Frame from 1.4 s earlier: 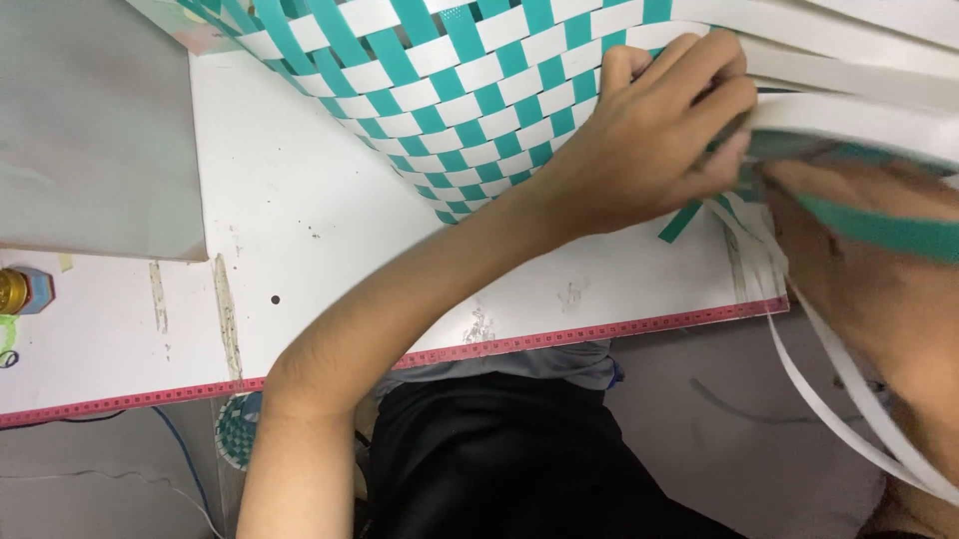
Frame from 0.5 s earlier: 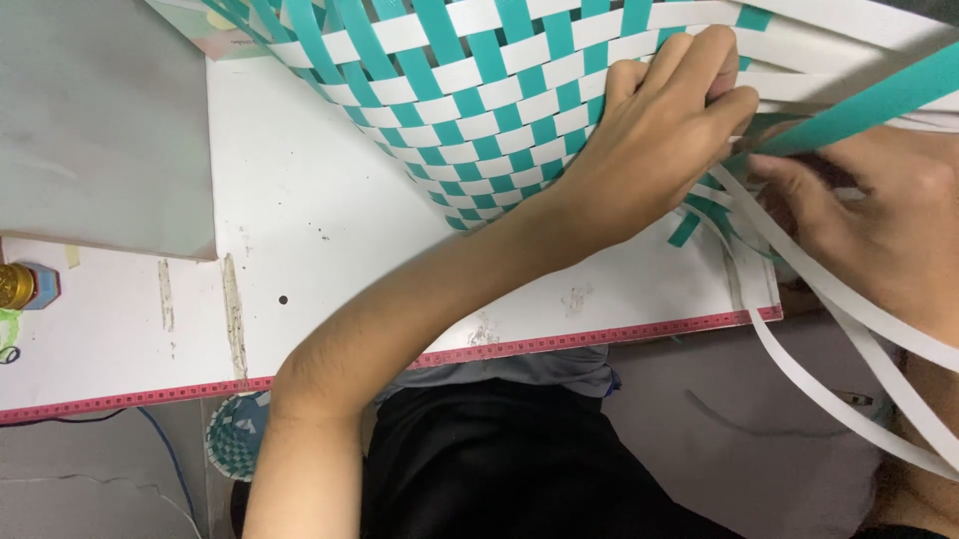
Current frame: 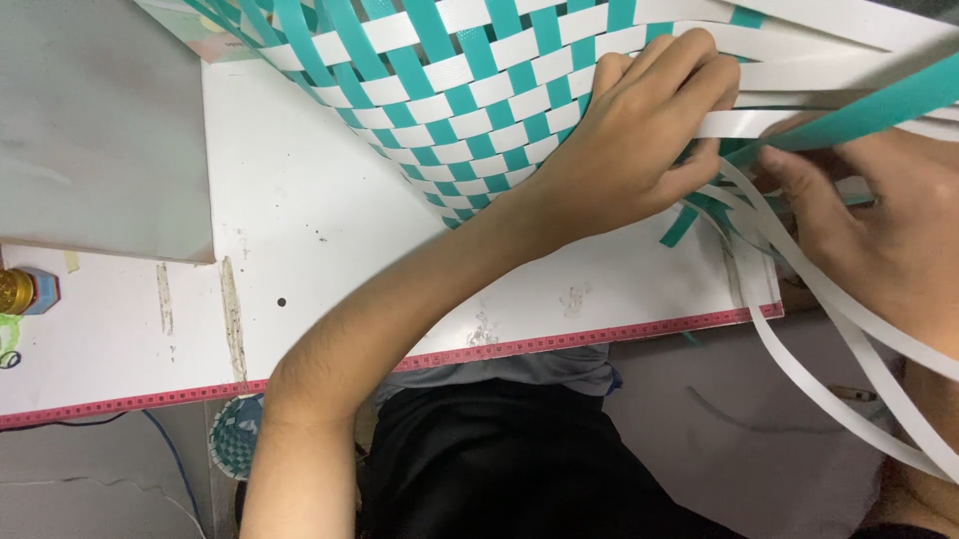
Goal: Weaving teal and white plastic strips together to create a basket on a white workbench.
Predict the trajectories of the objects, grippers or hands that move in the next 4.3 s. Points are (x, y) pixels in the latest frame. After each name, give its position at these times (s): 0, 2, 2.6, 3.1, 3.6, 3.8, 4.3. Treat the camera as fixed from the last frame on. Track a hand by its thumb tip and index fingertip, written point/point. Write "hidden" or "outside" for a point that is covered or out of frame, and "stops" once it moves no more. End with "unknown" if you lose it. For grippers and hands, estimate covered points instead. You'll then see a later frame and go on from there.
teal and white woven basket: (509, 93) (507, 88) (509, 80) (510, 88) (518, 103) (522, 108) (520, 101)
long teal plastic strip: (866, 114) (847, 155) (840, 44) (871, 71) (899, 118) (898, 85) (866, 113)
left hand: (692, 124)/(707, 121) (693, 70)/(746, 91) (699, 143)/(706, 149) (713, 102)/(713, 109) (726, 57)/(741, 87) (660, 134)/(758, 103) outside/(737, 56)
right hand: (766, 140)/(775, 153) (880, 138)/(884, 131) (834, 51)/(823, 57) (816, 79)/(803, 56) (838, 150)/(829, 95) (866, 87)/(864, 86) (884, 102)/(870, 79)

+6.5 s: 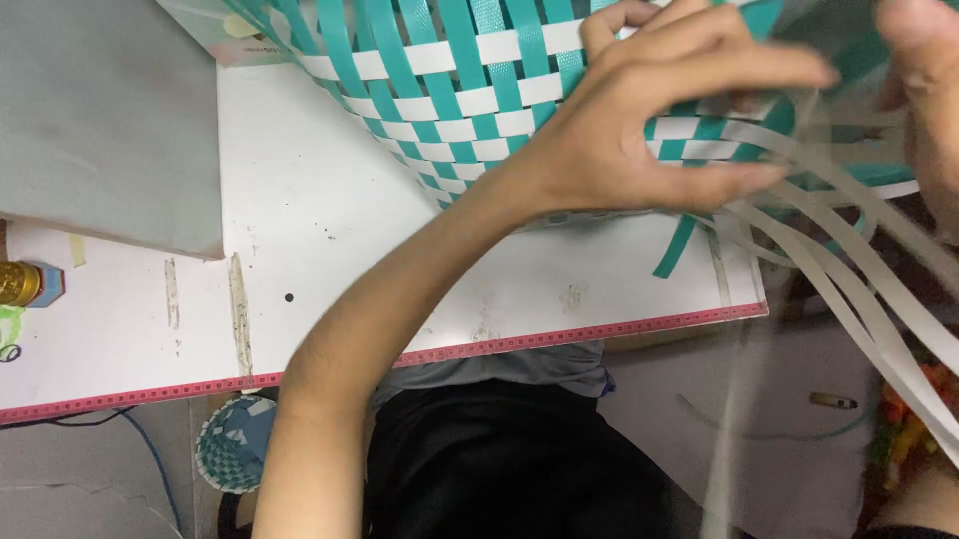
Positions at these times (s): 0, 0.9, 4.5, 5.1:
teal and white woven basket: (524, 90) (554, 99) (580, 107) (590, 122)
left hand: (777, 171)/(820, 86) (736, 62)/(786, 58) (860, 125)/(859, 72) (446, 102)/(436, 58)
right hand: (905, 24)/(907, 116) (865, 25)/outside (746, 197)/(739, 234) (721, 205)/(733, 195)

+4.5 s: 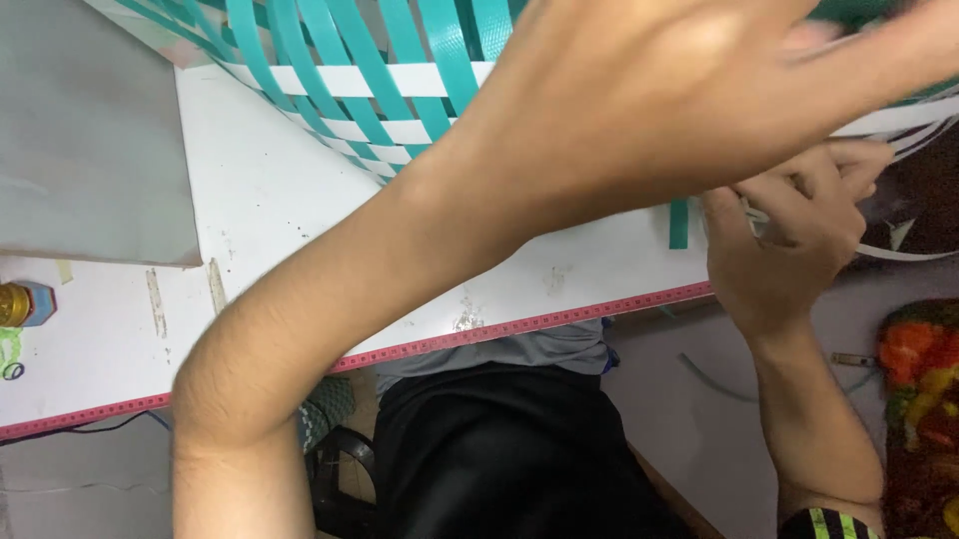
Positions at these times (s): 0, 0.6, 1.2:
teal and white woven basket: (524, 82) (543, 97) (525, 104)
left hand: (806, 85)/(794, 22) (378, 90)/(360, 42) (349, 137)/(344, 94)
right hand: (726, 163)/(719, 205) (698, 174)/(713, 162) (707, 165)/(720, 175)

